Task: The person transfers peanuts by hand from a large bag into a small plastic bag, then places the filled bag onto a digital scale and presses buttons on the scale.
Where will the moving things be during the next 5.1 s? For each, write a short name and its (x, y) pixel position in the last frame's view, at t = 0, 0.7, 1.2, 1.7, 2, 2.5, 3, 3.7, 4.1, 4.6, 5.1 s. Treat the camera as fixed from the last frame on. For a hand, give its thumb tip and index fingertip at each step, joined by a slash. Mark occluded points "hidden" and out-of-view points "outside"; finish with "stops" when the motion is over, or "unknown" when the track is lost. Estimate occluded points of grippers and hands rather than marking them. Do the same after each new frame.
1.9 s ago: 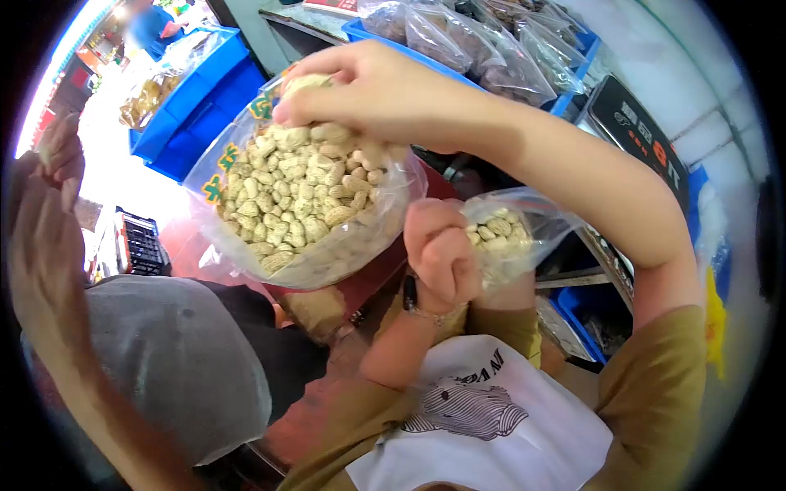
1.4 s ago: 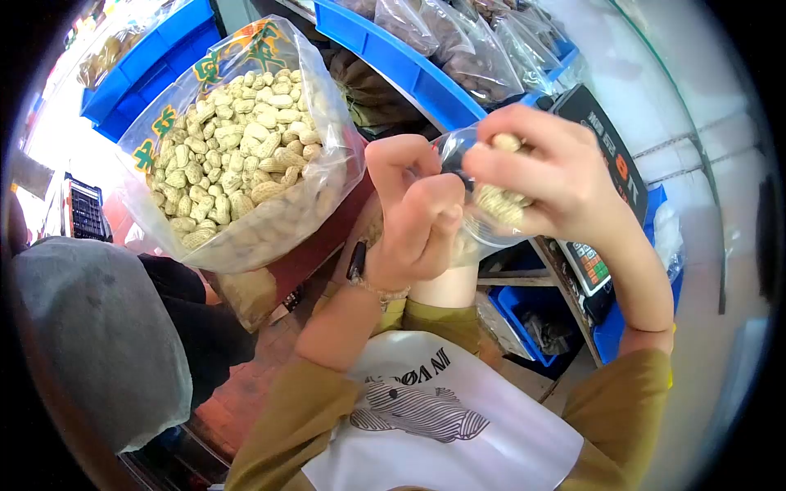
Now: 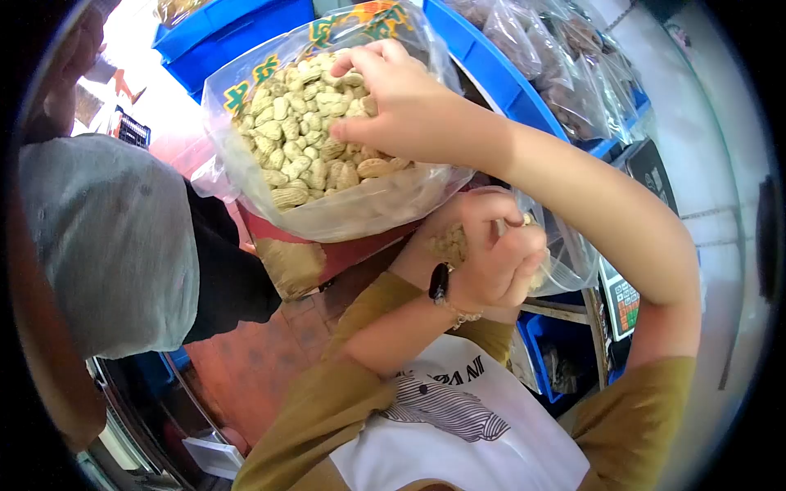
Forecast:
small clear zip bag: (540, 245) (526, 249) (536, 256) (538, 257) (537, 255) (533, 236) (547, 229) (592, 263) (592, 273) (613, 265) (594, 244)
handful of peanuts: hidden hidden hidden hidden (331, 141) (369, 90) (516, 55) (633, 159) (633, 182) (644, 204) (621, 230)
cracked peanut: hidden hidden hidden hidden hidden hidden (541, 102) (621, 216) (618, 232) (609, 249) (566, 178)
left hand: (542, 248)/(542, 239) (523, 228)/(523, 213) (513, 224)/(511, 214) (523, 221)/(521, 218) (519, 223)/(515, 219) (520, 235)/(514, 220) (531, 246)/(519, 223) (588, 223)/(611, 195) (595, 222)/(612, 216) (613, 248)/(589, 213) (564, 205)/(552, 188)
right hand: (333, 136)/(340, 72) (347, 141)/(351, 98) (322, 174)/(297, 124) (327, 175)/(308, 141) (325, 165)/(314, 144) (326, 56)/(325, 67) outside/(463, 9) (651, 112)/(628, 111) (658, 142)/(636, 139) (668, 174)/(644, 167) (593, 217)/(601, 199)

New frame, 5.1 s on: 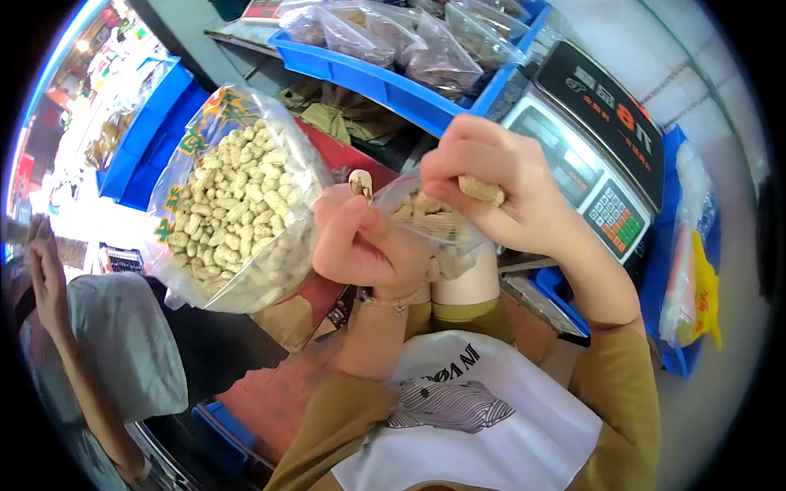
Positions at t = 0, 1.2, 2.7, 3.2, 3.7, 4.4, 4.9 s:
small clear zip bag: (437, 227) (416, 264) (408, 247) (406, 252) (413, 258) (418, 234) (372, 259)
cracked peanut: (360, 184) hidden (302, 232) (310, 215) hidden hidden hidden
left hand: (372, 210)/(346, 205) (296, 235)/(279, 241) (306, 253)/(282, 255) (323, 233)/(306, 232) (266, 354)/(280, 320) (313, 258)/(314, 243) (235, 292)/(238, 288)
right hand: (433, 195)/(427, 173) (394, 229)/(375, 201) (493, 98)/(438, 144) (472, 235)/(468, 209) (476, 225)/(466, 190) (485, 220)/(440, 165) (272, 193)/(238, 193)

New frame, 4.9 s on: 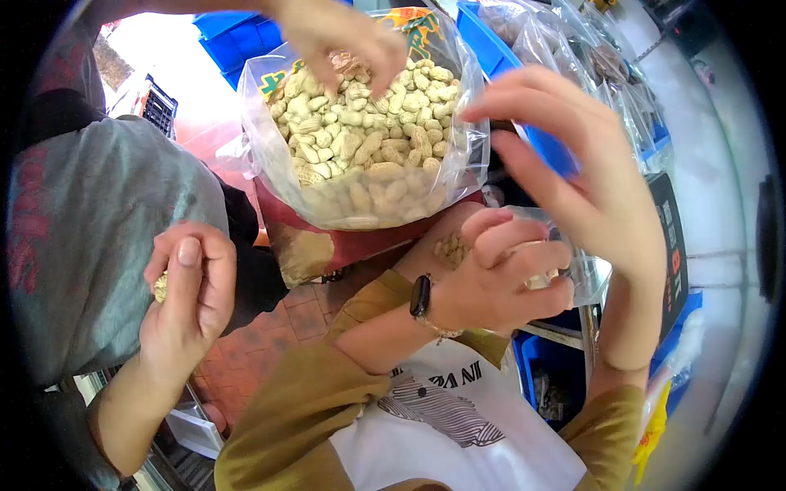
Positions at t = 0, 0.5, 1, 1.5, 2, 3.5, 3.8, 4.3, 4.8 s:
small clear zip bag: (559, 255) (538, 239) (506, 233) (523, 242) (521, 253) (561, 247) (571, 250) (556, 246) (531, 245)
handful of peanuts: hidden hidden hidden (372, 139) (376, 124) (604, 186) (600, 234) hidden hidden
left hand: (369, 198)/(379, 196) (154, 215)/(150, 217) (439, 204)/(443, 203) (534, 248)/(526, 237) (535, 269)/(528, 257) (560, 284)/(553, 271) (568, 282)/(561, 270) (559, 285)/(554, 273) (554, 297)/(540, 282)
right hand: (521, 144)/(489, 116) (409, 196)/(337, 143) (375, 162)/(337, 132) (384, 174)/(351, 126) (368, 142)/(350, 119) (631, 166)/(583, 131) (613, 249)/(586, 223) (527, 144)/(516, 129) (432, 170)/(399, 91)

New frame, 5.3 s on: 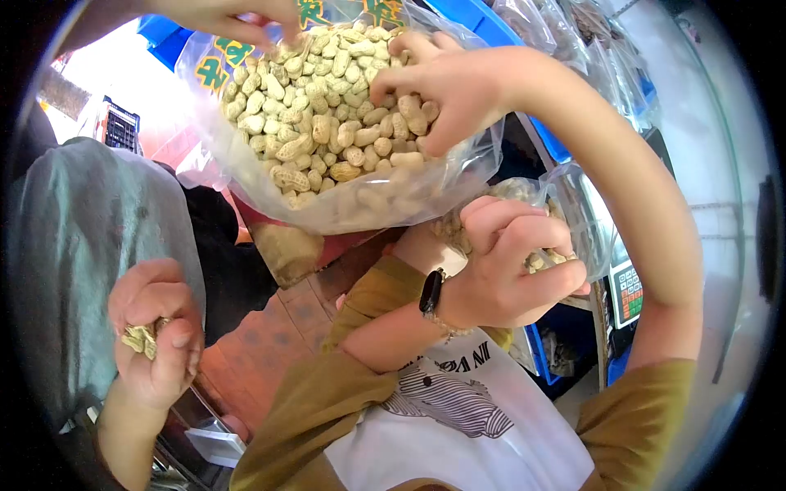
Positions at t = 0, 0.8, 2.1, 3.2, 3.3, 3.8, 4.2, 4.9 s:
small clear zip bag: (555, 226) (548, 234) (562, 242) (564, 248) (558, 246) (563, 255) stops
left hand: (398, 307)/(410, 287) (127, 254)/(133, 294) (126, 249)/(133, 289) (140, 220)/(156, 176) (134, 229)/(135, 194) (117, 256)/(133, 256) (122, 260)/(145, 247) (189, 273)/(201, 294)
right hand: (436, 141)/(376, 90) (426, 128)/(411, 128) (388, 82)/(381, 75) (337, 115)/(325, 37) (354, 166)/(350, 85) (351, 191)/(326, 124) (346, 178)/(317, 126) (346, 155)/(341, 122)

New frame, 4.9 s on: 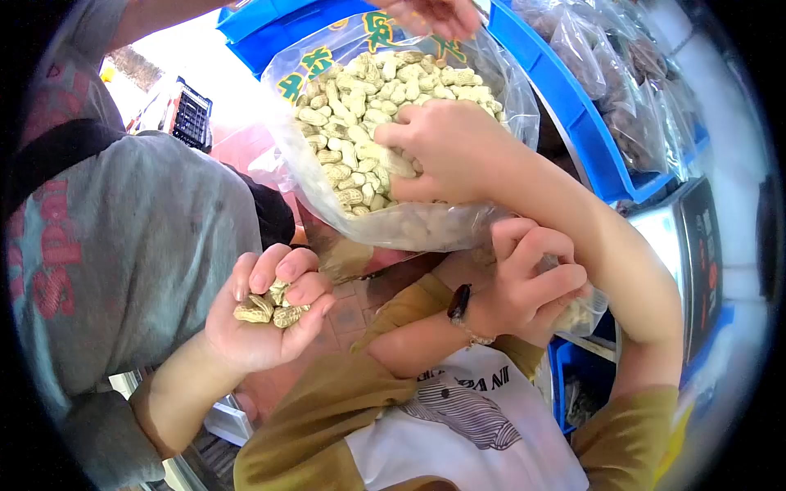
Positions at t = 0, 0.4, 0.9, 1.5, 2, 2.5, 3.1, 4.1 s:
small clear zip bag: (577, 301) (581, 288) (599, 288) (586, 300) (584, 297) (644, 288) (617, 294) (608, 285)
handful of peanuts: (399, 157) (426, 72) (511, 79) (486, 61) (506, 71) (691, 207) (657, 266) hidden
left hand: (249, 260)/(256, 279) (257, 289)/(258, 299) (260, 287)/(270, 294) (261, 270)/(271, 290) (255, 261)/(269, 282) (469, 246)/(479, 269) (621, 304)/(615, 290) (578, 302)/(595, 280)
right hand: (401, 179)/(400, 148) (411, 45)/(397, 71) (513, 30)/(472, 67) (508, 12)/(451, 35) (521, 24)/(469, 47) (721, 175)/(669, 161) (663, 252)/(630, 250) (674, 320)/(677, 316)

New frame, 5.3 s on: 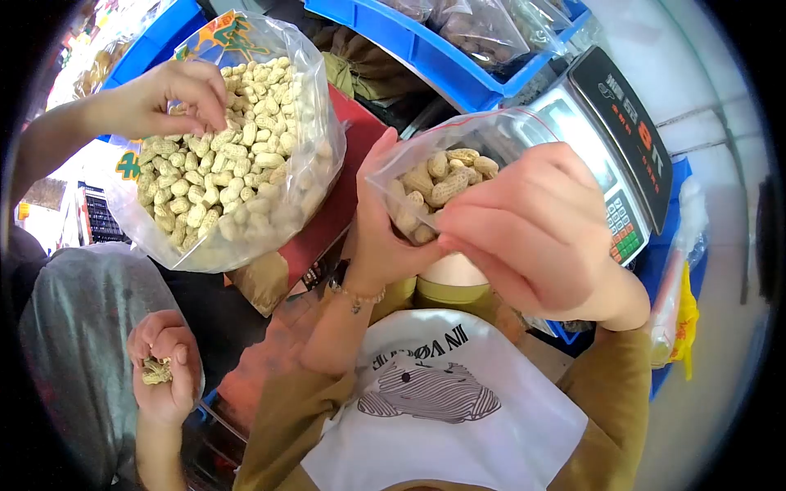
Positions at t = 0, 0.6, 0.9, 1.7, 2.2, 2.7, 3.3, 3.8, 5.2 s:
small clear zip bag: (448, 182) (456, 198) (460, 191) (426, 205) (441, 204) (460, 193) (460, 190) (457, 200) (452, 208)
handful of peanuts: hidden hidden hidden hidden hidden (230, 74) (520, 107) hidden hidden
left hand: (466, 242)/(392, 135) (448, 254)/(393, 156) (453, 250)/(398, 154) (50, 259)/(54, 259) (422, 240)/(379, 169) (459, 245)/(404, 155) (464, 244)/(411, 155) (459, 252)/(402, 162) (460, 254)/(404, 175)
right hand: (461, 241)/(460, 217) (480, 118)/(474, 93) (301, 70)/(287, 50) (219, 198)/(206, 141) (215, 198)/(196, 151) (206, 42)/(200, 52) (508, 76)/(478, 80) (488, 232)/(438, 176) (492, 281)/(502, 198)

